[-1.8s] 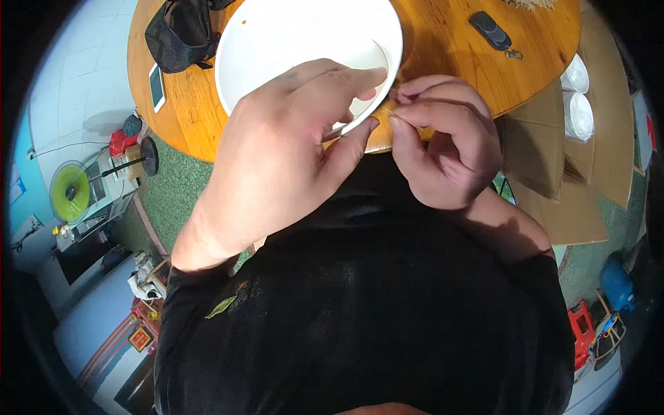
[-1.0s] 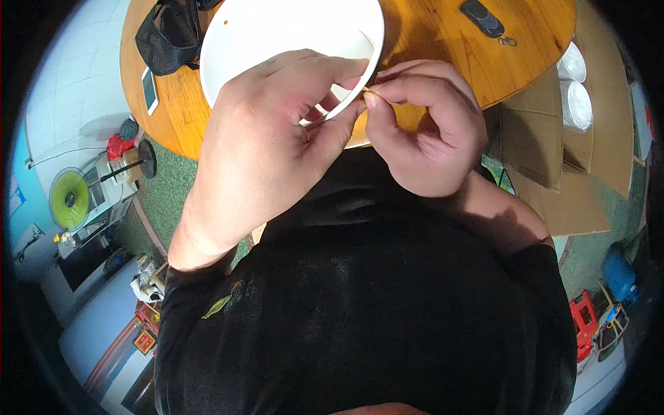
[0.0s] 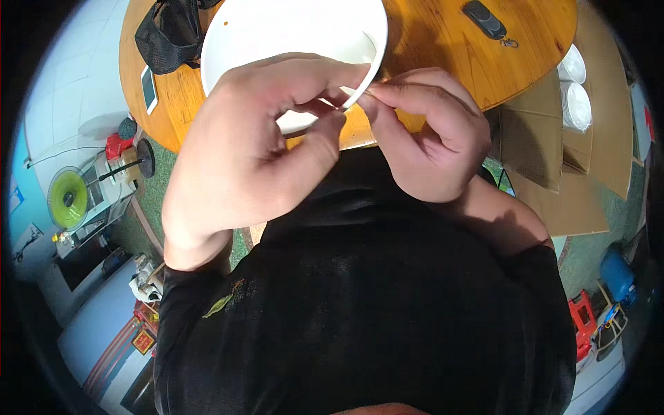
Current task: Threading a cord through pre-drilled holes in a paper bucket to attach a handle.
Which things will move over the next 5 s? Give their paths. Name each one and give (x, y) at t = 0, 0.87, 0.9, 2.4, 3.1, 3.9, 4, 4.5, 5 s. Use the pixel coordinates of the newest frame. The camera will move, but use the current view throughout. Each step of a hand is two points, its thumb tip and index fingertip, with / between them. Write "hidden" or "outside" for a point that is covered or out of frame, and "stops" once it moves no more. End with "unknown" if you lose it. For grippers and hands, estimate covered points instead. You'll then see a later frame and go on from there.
orange paper bucket with white interior: (294, 39) (272, 29) (267, 28) (257, 46) (263, 53) (230, 77) (231, 76) (228, 82) (232, 95)
tan twine cord: (367, 92) (392, 83) (394, 81) (439, 108) (403, 98) (330, 74) (331, 73) (335, 79) (329, 98)
left hand: (324, 115)/(364, 81) (335, 105)/(350, 72) (339, 109)/(352, 67) (362, 198)/(331, 198) (340, 135)/(333, 86) (288, 125)/(277, 101) (290, 126)/(278, 101) (301, 143)/(291, 108) (303, 136)/(308, 94)
right hand: (367, 101)/(373, 93) (381, 98)/(395, 84) (385, 97)/(398, 82) (375, 190)/(367, 194) (403, 106)/(405, 95) (338, 91)/(342, 70) (338, 89)/(341, 68) (355, 89)/(347, 73) (353, 99)/(339, 92)

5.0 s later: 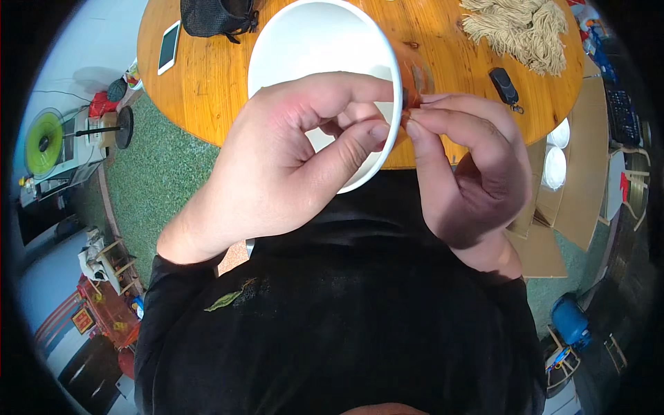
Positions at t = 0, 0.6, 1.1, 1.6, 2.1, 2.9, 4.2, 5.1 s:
orange paper bucket with white interior: (334, 78) (335, 97) (340, 81) (344, 62) (342, 54) (358, 45) (363, 53) (377, 68)
tan twine cord: (406, 116) (407, 127) (408, 136) (408, 134) (378, 124) (422, 85) (416, 70) (423, 89)
left hand: (371, 140)/(387, 106) (372, 155)/(380, 138) (358, 138)/(371, 128) (356, 138)/(373, 127) (361, 127)/(373, 119) (387, 108)/(401, 95) (398, 113)/(405, 86) (411, 101)/(416, 92)
right hand: (416, 123)/(428, 116) (411, 147)/(415, 136) (406, 153)/(411, 126) (414, 140)/(420, 130) (409, 133)/(412, 123) (429, 90)/(442, 75) (422, 65)/(431, 35) (453, 86)/(449, 70)

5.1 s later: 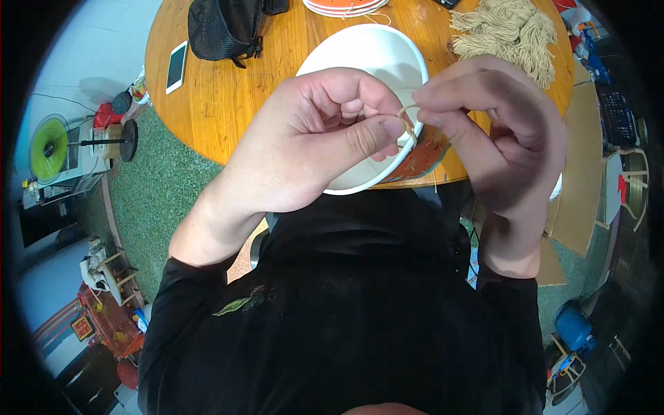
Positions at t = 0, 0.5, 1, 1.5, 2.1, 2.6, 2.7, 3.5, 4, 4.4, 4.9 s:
orange paper bucket with white interior: (368, 106) (367, 104) (372, 105) (365, 102) (368, 100) (367, 104) (368, 105) (365, 101) (367, 102) (373, 103) (355, 98)
tan twine cord: (409, 120) (413, 124) (413, 125) (414, 102) (408, 107) (400, 127) (401, 128) (403, 111) (401, 113) (416, 125) (429, 130)
left hand: (398, 132)/(403, 123) (394, 133)/(400, 122) (393, 133)/(406, 114) (395, 117)/(401, 117) (384, 111)/(393, 122) (388, 112)/(392, 129) (389, 112)/(391, 131) (389, 101)/(389, 129) (385, 107)/(392, 129) (389, 150)/(387, 111) (404, 146)/(417, 126)
right hand: (436, 116)/(431, 103) (422, 100)/(422, 95) (423, 100)/(412, 97) (439, 131)/(440, 114) (422, 129)/(418, 118) (415, 141)/(417, 132) (417, 140)/(421, 130) (417, 128)/(414, 118) (416, 118)/(416, 115) (436, 124)/(427, 125) (448, 136)/(423, 123)

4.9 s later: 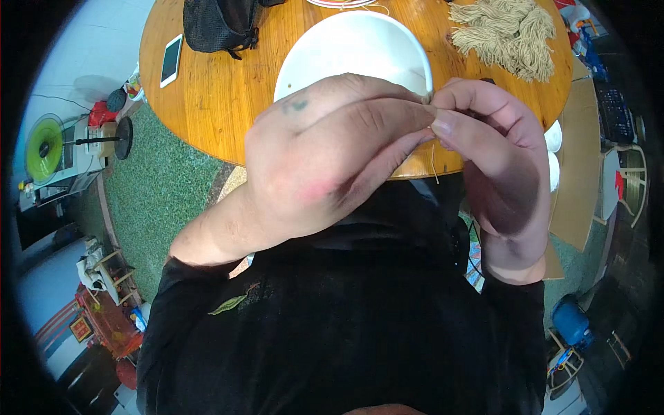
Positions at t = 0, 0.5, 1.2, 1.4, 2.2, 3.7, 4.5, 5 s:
tan twine cord: (432, 116) (427, 107) (416, 93) (415, 92) (419, 95) (419, 88) (423, 76) (424, 74)
left hand: (406, 134)/(419, 112) (399, 113)/(405, 101) (393, 104)/(397, 92) (394, 103)/(401, 93) (396, 111)/(404, 89) (390, 110)/(396, 98) (389, 83)/(402, 88) (395, 76)/(406, 82)
right hand: (452, 122)/(425, 110) (433, 114)/(423, 92) (436, 89)/(429, 84) (432, 91)/(426, 84) (430, 104)/(425, 82) (438, 86)/(449, 73) (440, 76)/(449, 60) (437, 90)/(431, 58)

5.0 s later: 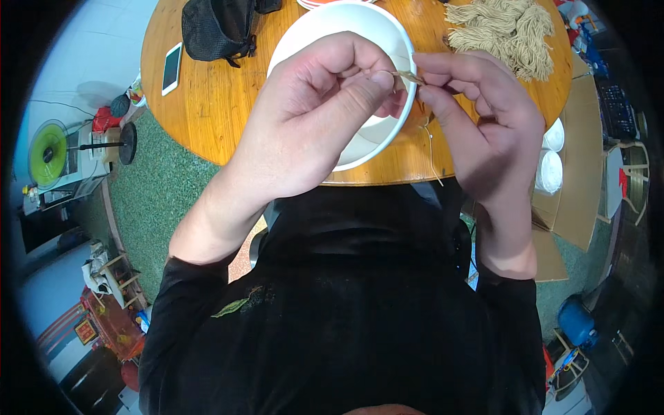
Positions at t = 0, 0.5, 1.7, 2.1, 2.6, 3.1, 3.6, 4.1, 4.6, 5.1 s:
orange paper bucket with white interior: (344, 85) (355, 86) (349, 108) (367, 98) (360, 75) (440, 71) (441, 81) (423, 116) (379, 128) (372, 138)
tan twine cord: (414, 79) (427, 85) (364, 153) (397, 148) (394, 134) (388, 102) (403, 88) (396, 102) (336, 123) (322, 145)
left hand: (384, 83)/(396, 88) (363, 97)/(375, 113) (348, 152)/(346, 150) (361, 143)/(364, 138) (356, 128)/(339, 119) (409, 136)/(377, 95) (399, 125)/(385, 119) (355, 104)/(362, 92) (291, 101)/(301, 87) (281, 132)/(271, 97)
right hand: (430, 94)/(422, 62) (448, 86)/(471, 83) (409, 153)/(425, 127) (414, 167)/(411, 143) (400, 120)/(408, 121) (392, 85)/(391, 97) (429, 60)/(409, 89) (433, 98)/(443, 85) (389, 100)/(387, 95) (364, 138)/(359, 134)

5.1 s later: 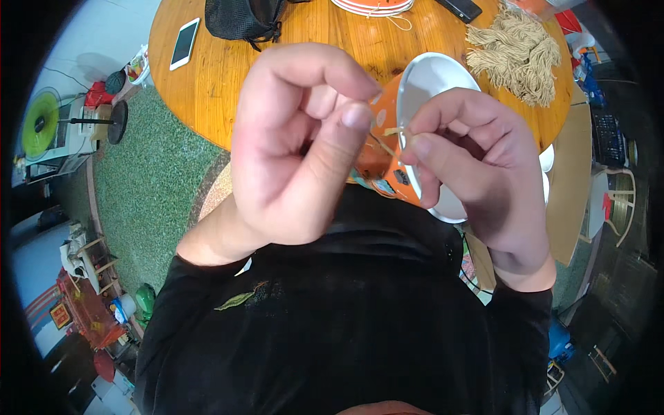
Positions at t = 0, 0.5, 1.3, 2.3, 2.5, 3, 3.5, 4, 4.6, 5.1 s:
orange paper bucket with white interior: (425, 137) (419, 154) (438, 138) (434, 146) (430, 148) (428, 145) (438, 140) (432, 132) (427, 104) (429, 112)
tan twine cord: (388, 135) (386, 148) (408, 118) (407, 118) (390, 125) (419, 148) (416, 138) (414, 132) (383, 126) (399, 107)
left hand: (363, 113)/(360, 77) (384, 99)/(399, 76) (387, 159)/(392, 128) (374, 132)/(378, 115) (377, 135)/(376, 127) (377, 183)/(373, 147) (375, 139)/(374, 129) (376, 135)/(371, 132) (371, 132)/(366, 133) (386, 105)/(398, 84)
right hand: (419, 136)/(412, 132) (392, 171)/(389, 173) (415, 122)/(398, 117) (417, 118)/(398, 123) (403, 144)/(393, 140) (400, 139)/(392, 140) (401, 124)/(387, 120) (400, 124)/(389, 122) (404, 127)/(404, 119) (416, 111)/(413, 102)

